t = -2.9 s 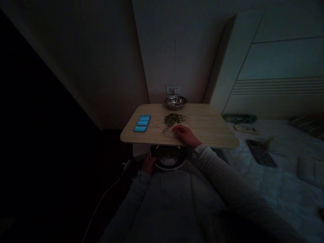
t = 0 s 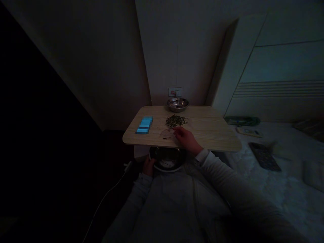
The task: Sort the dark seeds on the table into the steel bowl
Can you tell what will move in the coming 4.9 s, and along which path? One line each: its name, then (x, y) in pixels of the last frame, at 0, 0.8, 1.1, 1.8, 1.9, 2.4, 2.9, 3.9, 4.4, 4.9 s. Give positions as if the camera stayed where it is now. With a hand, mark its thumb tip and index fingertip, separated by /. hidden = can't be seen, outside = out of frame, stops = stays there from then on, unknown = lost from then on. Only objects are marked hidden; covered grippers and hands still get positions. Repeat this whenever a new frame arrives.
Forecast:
clear plastic scraper: (168, 134) (172, 137) (175, 136) (170, 137) (170, 137) (173, 137) (176, 135) (172, 135) (168, 134) (168, 135)
right hand: (176, 135)/(171, 130) (179, 137)/(175, 133) (181, 136)/(177, 132) (175, 138)/(171, 134) (176, 138)/(171, 135) (179, 139)/(175, 135) (183, 136)/(179, 133) (179, 135)/(175, 131) (174, 134)/(170, 131) (175, 136)/(170, 134)

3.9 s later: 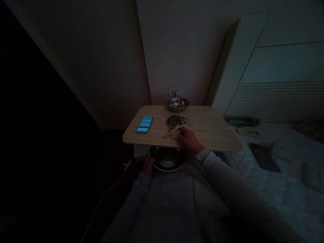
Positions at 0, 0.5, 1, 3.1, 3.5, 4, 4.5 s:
clear plastic scraper: (172, 134) (168, 134) (168, 135) (182, 133) (179, 135) (177, 141) (175, 135)
right hand: (179, 135)/(175, 131) (174, 134)/(170, 131) (175, 135)/(170, 133) (188, 130)/(184, 129) (185, 133)/(182, 132) (182, 138)/(178, 137) (183, 134)/(179, 134)

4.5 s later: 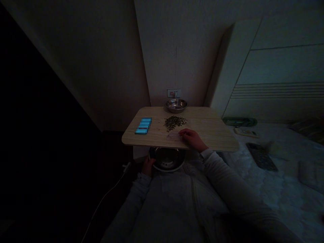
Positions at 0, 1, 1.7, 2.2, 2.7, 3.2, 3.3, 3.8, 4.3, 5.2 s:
clear plastic scraper: (174, 136) (176, 134) (171, 135) (169, 141) (182, 130) (177, 132) (175, 132) (174, 134) (174, 135) (174, 136)
right hand: (182, 135)/(178, 134) (182, 133)/(179, 133) (179, 136)/(175, 136) (176, 140)/(171, 141) (189, 129)/(185, 128) (185, 132)/(180, 131) (183, 132)/(178, 131) (182, 133)/(178, 133) stops

